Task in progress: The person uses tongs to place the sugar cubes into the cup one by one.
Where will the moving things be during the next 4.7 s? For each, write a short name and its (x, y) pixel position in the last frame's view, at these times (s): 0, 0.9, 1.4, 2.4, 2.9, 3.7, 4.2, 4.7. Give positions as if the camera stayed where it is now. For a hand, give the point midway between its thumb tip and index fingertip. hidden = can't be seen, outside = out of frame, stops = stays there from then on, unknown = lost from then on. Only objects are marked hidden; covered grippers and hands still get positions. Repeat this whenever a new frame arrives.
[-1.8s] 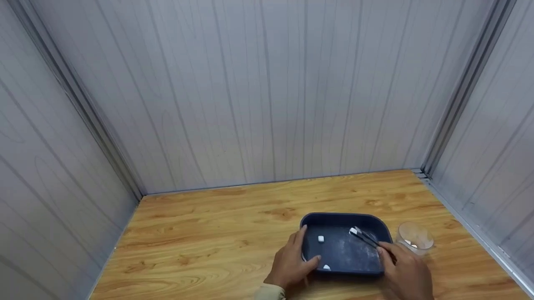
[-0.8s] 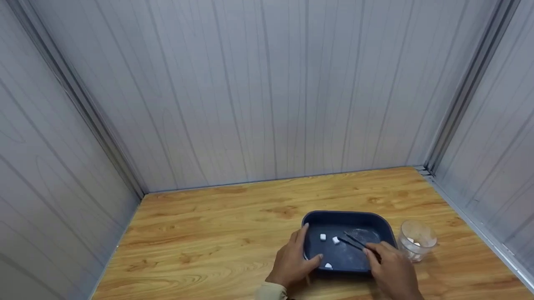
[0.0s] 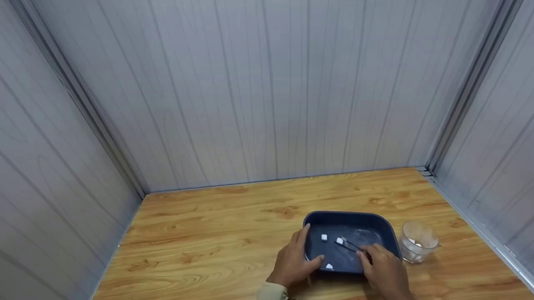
metal tongs: (356, 248) (356, 249) (359, 247) (377, 241) (394, 238) (426, 241) (428, 244) (424, 238)
white sugar cube: (340, 241) (339, 242) (343, 239) (363, 231) (377, 227) (412, 229) (414, 240) hidden
right hand: (356, 249) (357, 251) (361, 249) (384, 245) (400, 242) (436, 248) (440, 254) (436, 248)

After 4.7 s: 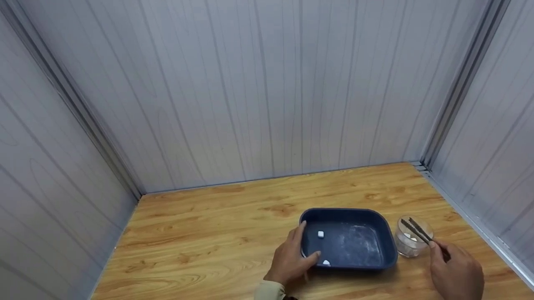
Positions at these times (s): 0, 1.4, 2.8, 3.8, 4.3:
metal tongs: (420, 232) (351, 241) (336, 242) (345, 238) (353, 238)
white sugar cube: (320, 234) (320, 234) (321, 236) (330, 230) (336, 228)
right hand: (431, 242) (358, 246) (340, 244) (351, 240) (358, 239)

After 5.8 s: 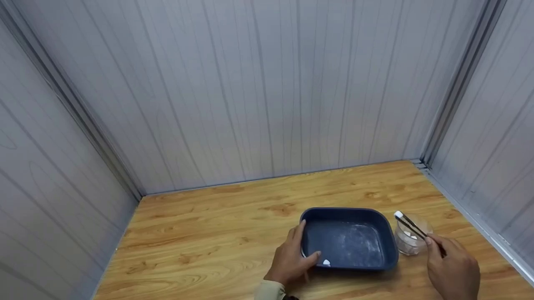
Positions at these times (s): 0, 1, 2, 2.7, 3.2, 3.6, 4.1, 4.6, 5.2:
metal tongs: (416, 229) (412, 233) (351, 248) (343, 259) (340, 261) (340, 263) (346, 257) (357, 247) (376, 237)
white sugar cube: (326, 262) (326, 262) (326, 262) (326, 262) (324, 259) (325, 260) (330, 254) (341, 242) (360, 228)
right hand: (425, 236) (423, 240) (361, 251) (347, 260) (342, 261) (342, 263) (349, 258) (362, 250) (384, 242)

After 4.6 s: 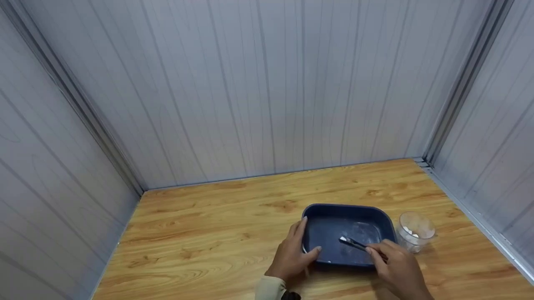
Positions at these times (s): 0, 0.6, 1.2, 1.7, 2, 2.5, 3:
metal tongs: (359, 245) (378, 236) (409, 229) (425, 230) (427, 234) (424, 242) hidden
white sugar cube: (343, 239) (362, 226) (391, 217) (408, 218) (410, 223) hidden hidden
right hand: (364, 248) (387, 240) (418, 235) (435, 237) (436, 240) (436, 251) unknown

